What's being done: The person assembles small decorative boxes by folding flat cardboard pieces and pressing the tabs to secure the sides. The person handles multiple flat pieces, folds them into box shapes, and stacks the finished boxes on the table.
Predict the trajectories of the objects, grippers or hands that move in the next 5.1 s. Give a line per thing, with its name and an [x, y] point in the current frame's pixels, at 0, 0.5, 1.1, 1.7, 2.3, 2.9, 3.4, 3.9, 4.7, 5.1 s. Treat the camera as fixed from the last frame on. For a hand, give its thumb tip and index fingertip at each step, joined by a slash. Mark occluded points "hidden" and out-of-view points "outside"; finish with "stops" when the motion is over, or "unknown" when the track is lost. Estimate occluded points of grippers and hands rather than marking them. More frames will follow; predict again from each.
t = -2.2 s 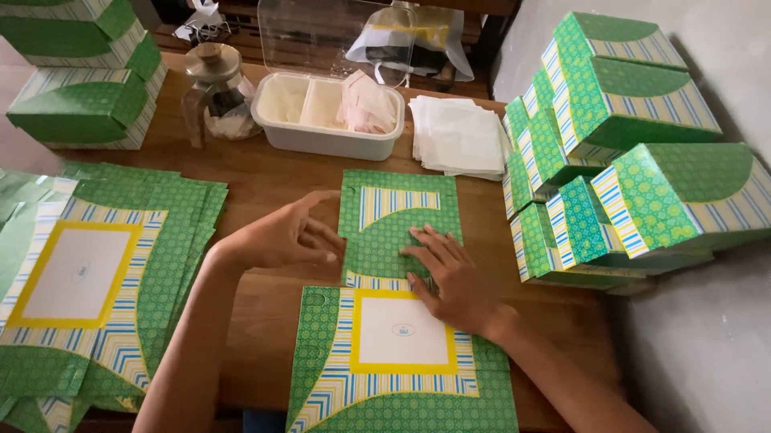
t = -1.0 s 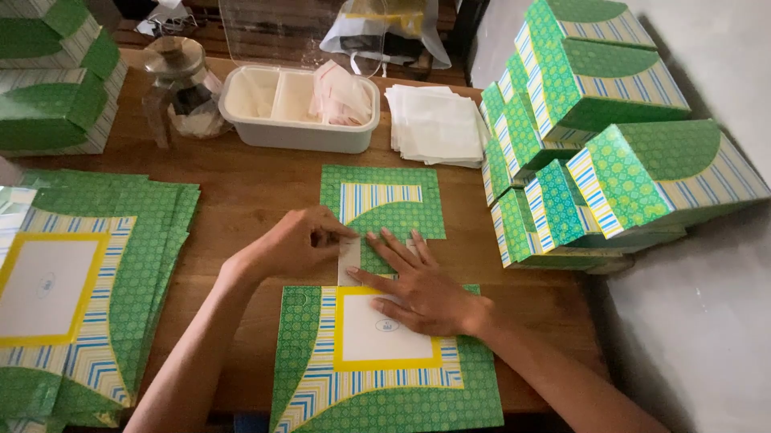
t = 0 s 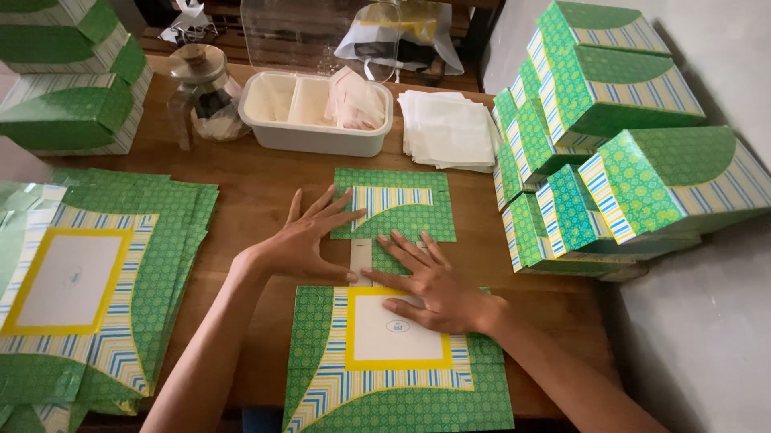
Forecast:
left hand: [363, 286]/[367, 214] [351, 255]/[362, 212] [359, 261]/[362, 214] [359, 290]/[364, 212] [358, 265]/[365, 213] [359, 254]/[362, 213] [360, 290]/[367, 214] [355, 264]/[367, 215] [357, 271]/[365, 216] [360, 290]/[366, 216]

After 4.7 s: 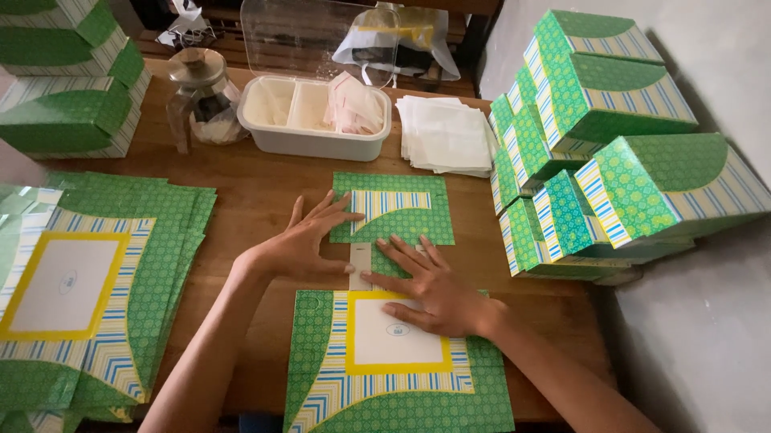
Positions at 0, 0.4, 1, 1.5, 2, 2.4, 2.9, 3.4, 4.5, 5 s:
green patterned cardboard box blank: [395, 296] [394, 296] [397, 297] [400, 299] [358, 269] [366, 258] [385, 275] [374, 259] [388, 261] [389, 261]
left hand: [356, 274]/[364, 220] [359, 293]/[365, 220] [355, 253]/[365, 220] [342, 275]/[351, 262] [342, 236]/[341, 230] [332, 233]/[331, 231] [312, 230]/[314, 229] [332, 235]/[312, 248] [347, 248]/[349, 239] [362, 255]/[370, 237]
right hand: [383, 309]/[361, 281] [383, 309]/[360, 281] [390, 306]/[368, 279] [446, 263]/[429, 258] [442, 270]/[438, 253] [478, 262]/[484, 271] [455, 268]/[465, 264] [427, 265]/[448, 273] [420, 263]/[415, 249] [420, 264]/[417, 265]

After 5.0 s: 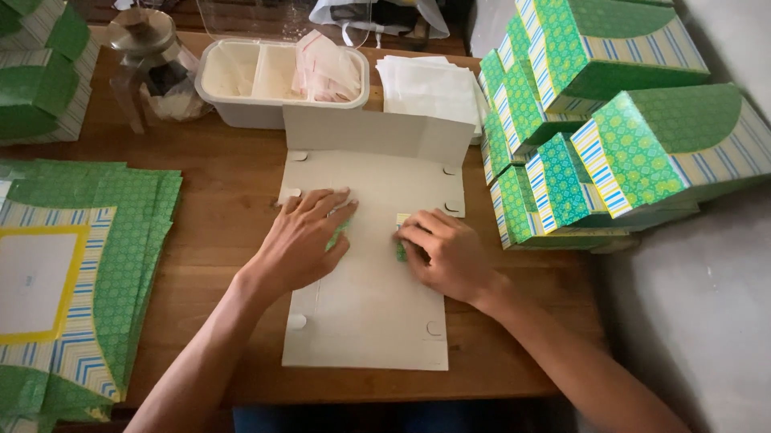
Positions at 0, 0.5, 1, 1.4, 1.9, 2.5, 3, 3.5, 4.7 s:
green patterned cardboard box blank: [371, 238] [350, 282] [346, 292] [335, 315] [347, 305] [349, 308] [349, 311] stops
left hand: [342, 233]/[350, 213] [363, 241]/[348, 230] [363, 252]/[363, 229] [363, 271]/[365, 222] [383, 276]/[364, 200] [382, 274]/[369, 201] [368, 242]/[368, 195] [353, 251]/[375, 212] [377, 278]/[383, 229]
right hand: [404, 240]/[401, 241] [388, 273]/[390, 280] [426, 228]/[432, 206] [424, 233]/[426, 225] [427, 238]/[431, 222] [418, 222]/[402, 221] [383, 289]/[374, 231] [407, 262]/[386, 226] [389, 270]/[394, 208]

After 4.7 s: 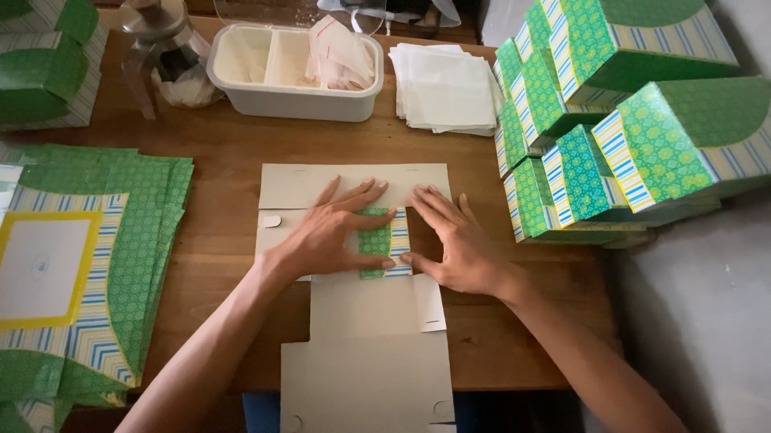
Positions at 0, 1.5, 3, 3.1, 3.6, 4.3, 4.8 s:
right hand: [402, 260]/[408, 197] [403, 257]/[406, 202] [405, 225]/[408, 200] [405, 234]/[408, 200] [404, 277]/[407, 200] [404, 239]/[405, 199] [408, 210]/[408, 198]

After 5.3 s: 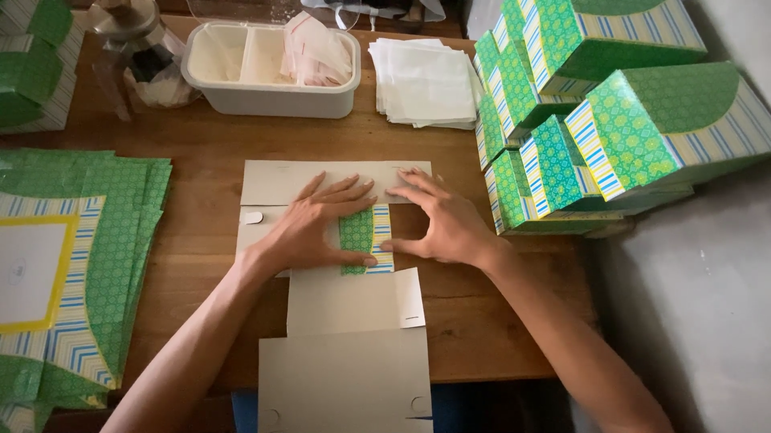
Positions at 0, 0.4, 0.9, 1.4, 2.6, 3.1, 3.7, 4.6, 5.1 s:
green patterned cardboard box blank: [343, 301] [345, 301] [344, 302] [344, 301] [344, 302] [342, 299] [368, 281] [375, 289] [376, 281]
left hand: [377, 268]/[376, 199] [377, 268]/[376, 201] [377, 268]/[377, 202] [378, 267]/[376, 202] [377, 268]/[377, 200] [305, 199]/[300, 161] [294, 246]/[267, 192] [294, 179]/[277, 153] [303, 187]/[305, 160]
right hand: [382, 251]/[388, 193] [379, 275]/[387, 192] [386, 215]/[391, 191] [387, 221]/[392, 191] [386, 224]/[388, 189] [373, 247]/[388, 191] [380, 231]/[385, 189] [369, 231]/[361, 191] [375, 223]/[372, 183]

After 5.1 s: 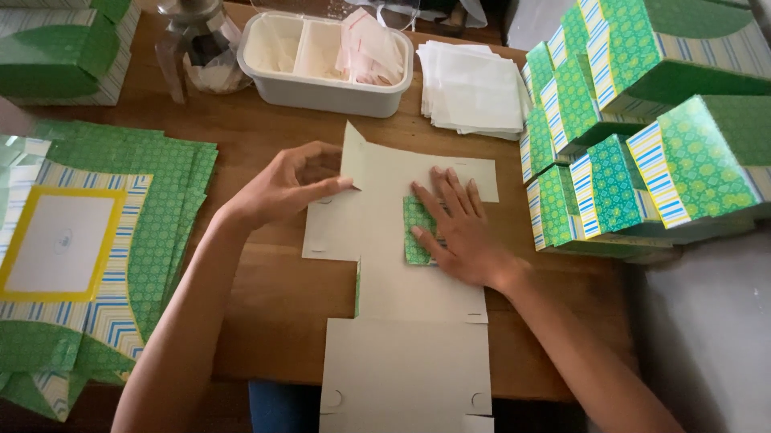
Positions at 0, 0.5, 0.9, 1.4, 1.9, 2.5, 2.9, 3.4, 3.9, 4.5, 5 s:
left hand: [350, 186]/[350, 158] [331, 197]/[334, 146] [375, 231]/[389, 196] [375, 251]/[383, 199] [362, 202]/[358, 171] [370, 262]/[371, 177] [370, 255]/[373, 174] [362, 195]/[366, 161] [371, 239]/[372, 173] [370, 267]/[376, 172] [371, 234]/[372, 174]
right hand: [412, 228]/[411, 187] [410, 229]/[404, 194] [422, 222]/[400, 193] [395, 252]/[397, 203] stops

